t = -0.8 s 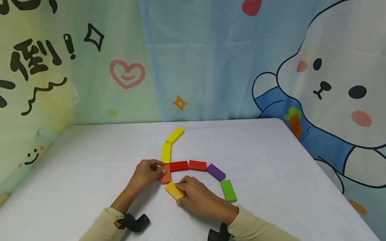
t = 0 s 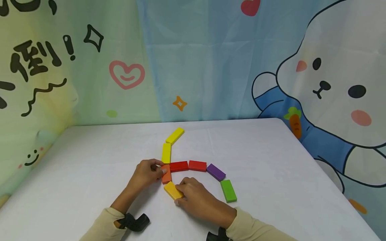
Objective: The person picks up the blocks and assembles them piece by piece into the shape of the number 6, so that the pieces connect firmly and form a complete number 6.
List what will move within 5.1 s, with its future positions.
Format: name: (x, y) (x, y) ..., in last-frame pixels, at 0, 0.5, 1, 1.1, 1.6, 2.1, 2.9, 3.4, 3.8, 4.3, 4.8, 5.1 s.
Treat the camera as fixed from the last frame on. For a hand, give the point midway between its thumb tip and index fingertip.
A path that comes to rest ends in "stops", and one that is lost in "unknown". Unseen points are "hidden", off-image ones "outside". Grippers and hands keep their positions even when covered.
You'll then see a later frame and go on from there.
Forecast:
green block: (229, 191) (229, 191) (229, 191) (229, 191) (229, 191) (229, 191) (228, 191) (228, 193) (228, 194) (225, 195) (214, 196) (207, 194)
left hand: (170, 168) (170, 167) (169, 168) (169, 168) (169, 167) (170, 167) (178, 181) stops
right hand: (180, 193) (182, 193) (181, 194) (181, 194) (189, 185) (213, 180) (227, 188) (228, 192) (229, 193) (226, 192) (214, 193) (208, 191)

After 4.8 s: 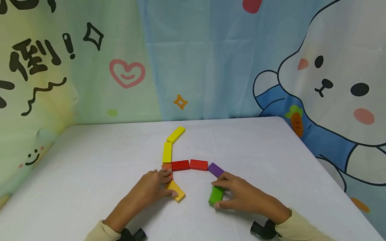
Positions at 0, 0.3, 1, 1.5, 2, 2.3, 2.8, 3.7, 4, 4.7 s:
green block: (216, 195) (209, 193) (195, 193) stops
purple block: (217, 170) (217, 170) (217, 170) (217, 170) (217, 170) (217, 171) (217, 173) (214, 175) (209, 176) (208, 176)
right hand: (216, 193) (210, 191) (197, 192) (197, 193) (208, 169) (217, 169) (219, 173) (215, 175) (210, 175) (209, 175)

